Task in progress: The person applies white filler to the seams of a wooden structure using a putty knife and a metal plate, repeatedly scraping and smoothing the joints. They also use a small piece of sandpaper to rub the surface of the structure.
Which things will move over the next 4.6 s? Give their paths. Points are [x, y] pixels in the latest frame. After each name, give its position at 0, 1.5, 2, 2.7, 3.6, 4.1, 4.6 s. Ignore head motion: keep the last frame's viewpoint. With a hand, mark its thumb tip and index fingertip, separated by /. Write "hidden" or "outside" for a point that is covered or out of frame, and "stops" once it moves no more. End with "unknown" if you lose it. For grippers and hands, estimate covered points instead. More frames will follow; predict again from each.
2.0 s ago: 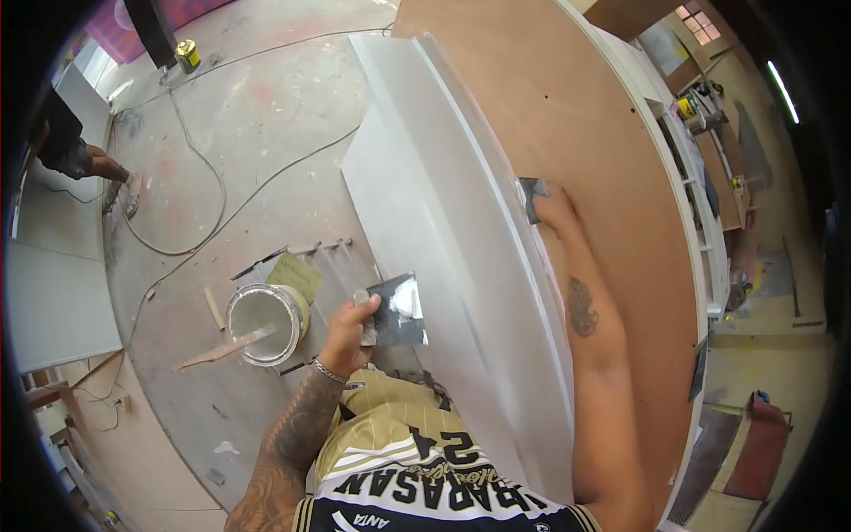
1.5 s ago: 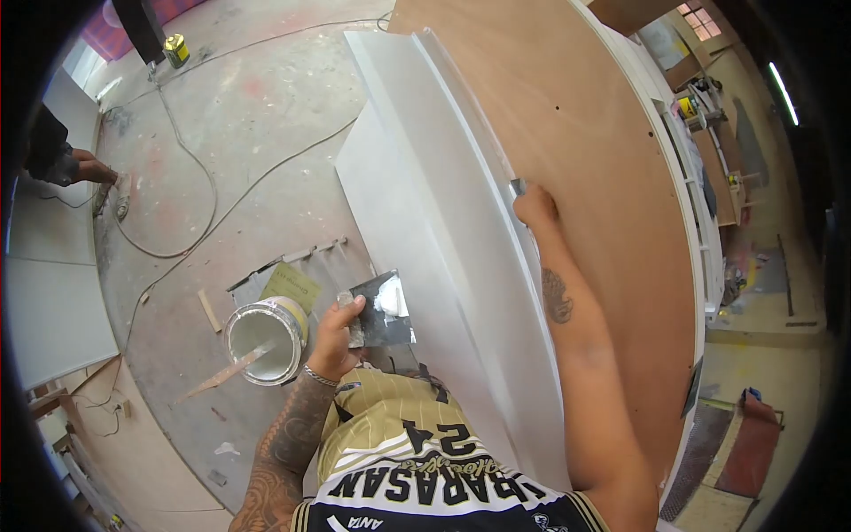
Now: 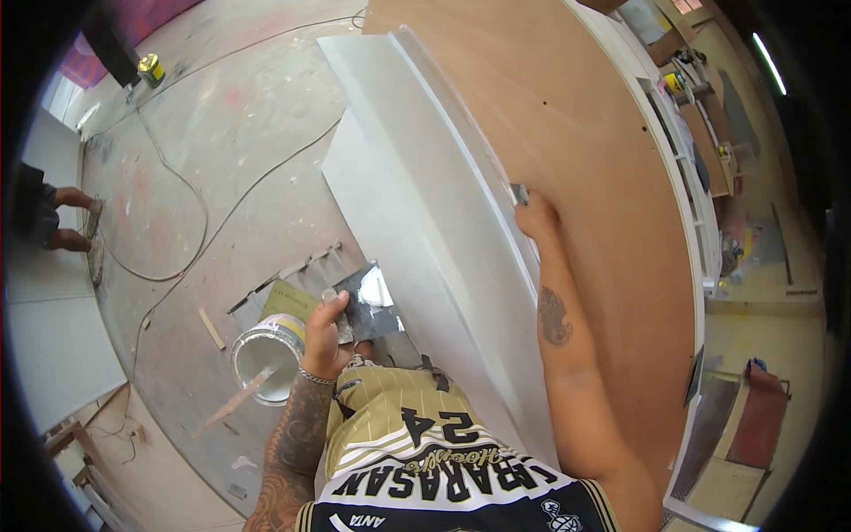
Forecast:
wide shiny metal plate with filler: [367, 303] [363, 304] [370, 308] [379, 309] [386, 315] [397, 315] [391, 321]
small metal putty scraper: [520, 194] [520, 197] [510, 200] [519, 219] [515, 209] [527, 226] [511, 216]
left hand: [342, 294]/[355, 289] [338, 297]/[349, 291] [346, 300]/[358, 295] [356, 297]/[368, 294] [365, 303]/[377, 303] [378, 304]/[388, 304] [369, 312]/[381, 310]
right hand: [522, 205]/[525, 194] [523, 209]/[524, 198] [513, 210]/[513, 199] [526, 229]/[528, 218] [521, 224]/[519, 218] [532, 239]/[531, 230] [522, 229]/[518, 214]

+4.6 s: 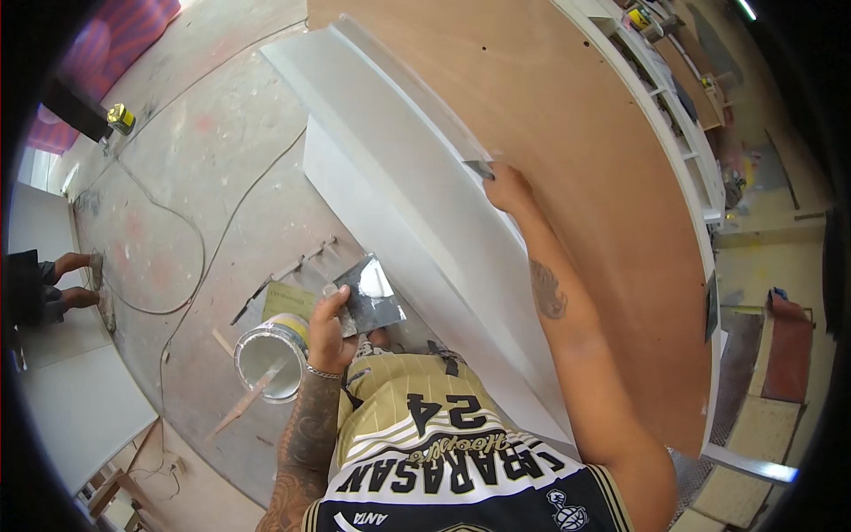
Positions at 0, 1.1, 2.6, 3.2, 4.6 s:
wide shiny metal plate with filler: [367, 295] [374, 289] [379, 287] [375, 289] [403, 306]
small metal putty scraper: [480, 169] [504, 186] [521, 218] [476, 164] [532, 218]
left hand: [343, 290]/[356, 285] [352, 281]/[365, 278] [355, 277]/[369, 271] [348, 280]/[361, 272] [384, 290]/[397, 290]
right hand: [493, 179]/[488, 167] [512, 201]/[511, 190] [526, 229]/[526, 218] [482, 179]/[483, 177] [545, 231]/[538, 213]

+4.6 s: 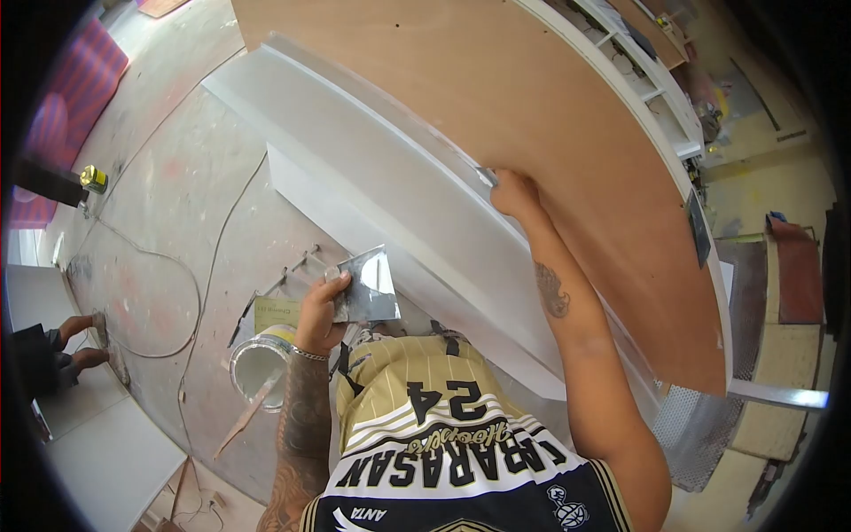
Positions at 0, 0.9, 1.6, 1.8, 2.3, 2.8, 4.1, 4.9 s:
small metal putty scraper: [488, 176] [489, 179] [478, 174] [496, 184] [502, 187] [494, 184] [512, 202] [533, 226]
right hand: [504, 185]/[493, 170] [496, 189]/[489, 173] [488, 185]/[483, 173] [505, 193]/[498, 178] [506, 199]/[500, 185] [502, 197]/[498, 183] [523, 215]/[516, 200] [538, 238]/[536, 225]

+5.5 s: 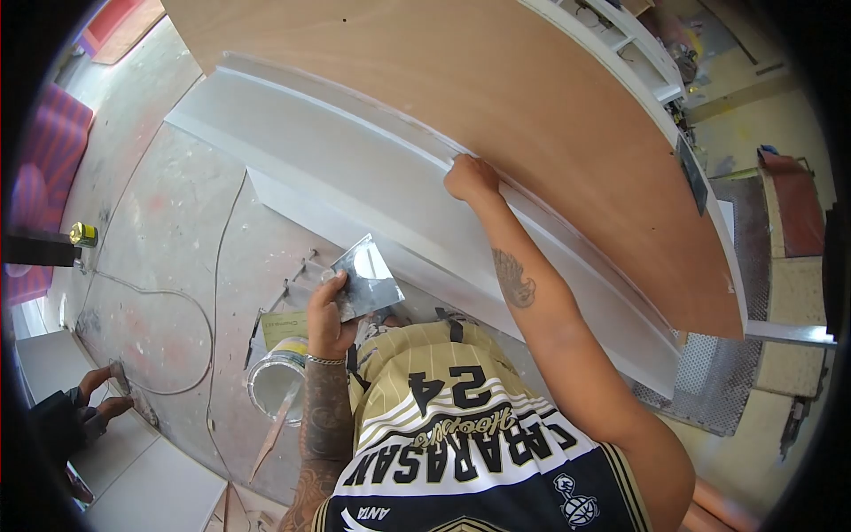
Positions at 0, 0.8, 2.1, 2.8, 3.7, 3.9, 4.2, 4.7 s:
wide shiny metal plate with filler: [364, 278] [521, 297] [473, 232] [438, 237] [441, 239] stops
small metal putty scraper: [451, 162] [533, 342] [567, 251] [524, 190] [520, 185] [510, 203] [539, 202] [545, 205]
left hand: [340, 273]/[352, 269] [504, 343]/[523, 323] [461, 213]/[468, 211] [420, 222]/[431, 218] [424, 225]/[434, 222] stops
right hand: [458, 174]/[459, 169] [540, 295]/[517, 290] [587, 263]/[567, 247] [534, 204]/[528, 189] [530, 198]/[523, 185] [522, 216]/[514, 204] [550, 216]/[544, 200] [551, 221]/[545, 206]

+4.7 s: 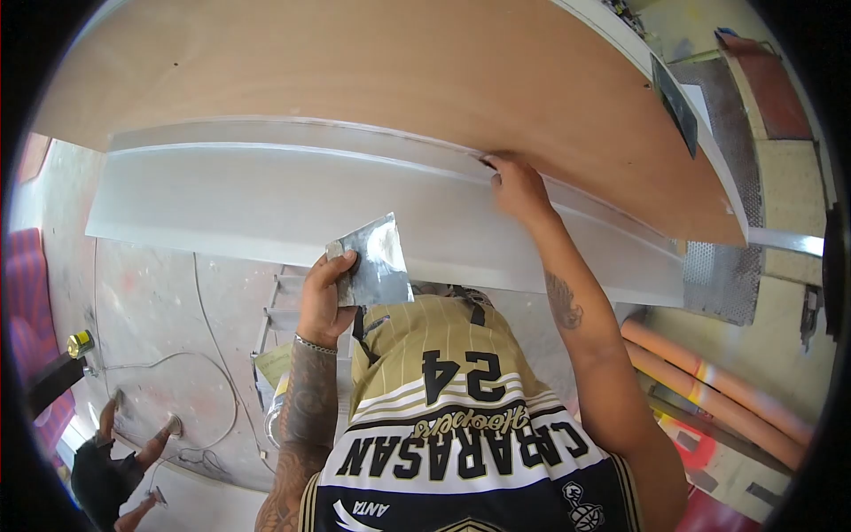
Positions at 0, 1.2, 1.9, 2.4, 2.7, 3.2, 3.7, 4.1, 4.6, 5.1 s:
wide shiny metal plate with filler: [372, 263] [378, 267] [373, 265] [376, 251] [343, 234] [347, 256] [346, 257] [348, 250] [350, 219] [380, 271]
small metal putty scraper: [488, 162] [451, 171] [462, 153] [426, 256] [552, 191] [485, 147] [411, 145] [471, 253] [495, 227] [493, 159]
left hand: [347, 257]/[361, 244] [354, 258]/[367, 248] [348, 258]/[359, 246] [354, 245]/[363, 235] [313, 236]/[328, 210] [319, 250]/[329, 239] [323, 256]/[333, 244] [323, 242]/[343, 226] [322, 210]/[334, 194] [354, 264]/[362, 254]
right hand: [500, 179]/[489, 163] [463, 187]/[451, 171] [468, 172]/[467, 169] [450, 286]/[414, 268] [556, 208]/[550, 190] [486, 159]/[492, 149] [416, 173]/[406, 159] [482, 279]/[456, 261] [522, 238]/[493, 227] [508, 174]/[494, 158]

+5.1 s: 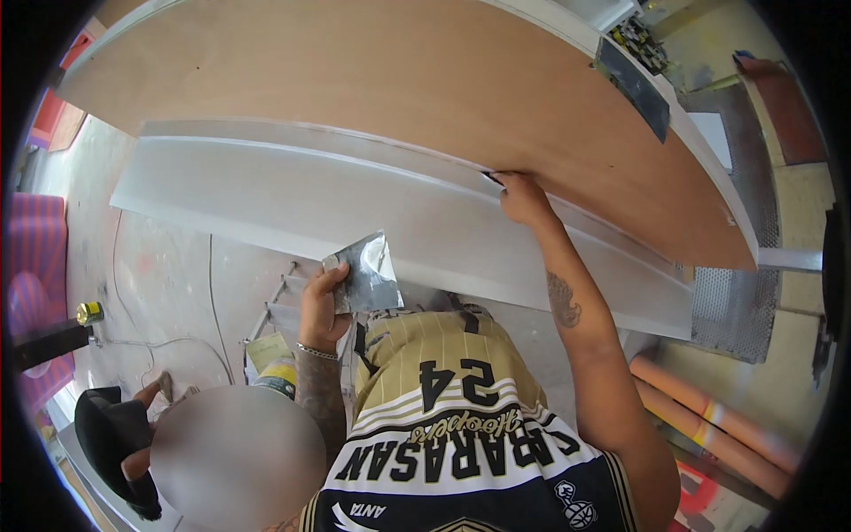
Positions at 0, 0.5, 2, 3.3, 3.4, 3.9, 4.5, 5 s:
wide shiny metal plate with filler: [366, 274] [369, 273] [375, 273] [379, 273] [378, 273] [379, 271] [371, 276] [333, 233]
small metal putty scraper: [493, 177] [492, 178] [502, 185] [536, 205] [546, 207] [526, 199] [401, 277] [574, 217]
left hand: [341, 264]/[351, 257] [345, 263]/[354, 256] [353, 261]/[361, 257] [356, 261]/[366, 256] [356, 262]/[366, 256] [355, 261]/[367, 253] [364, 255]/[378, 250] [303, 224]/[318, 213]
right hand: [507, 192]/[495, 176] [503, 191]/[493, 175] [513, 199]/[504, 182] [542, 220]/[535, 201] [558, 221]/[552, 209] [531, 213]/[530, 205] [432, 297]/[383, 269] [573, 231]/[575, 222]

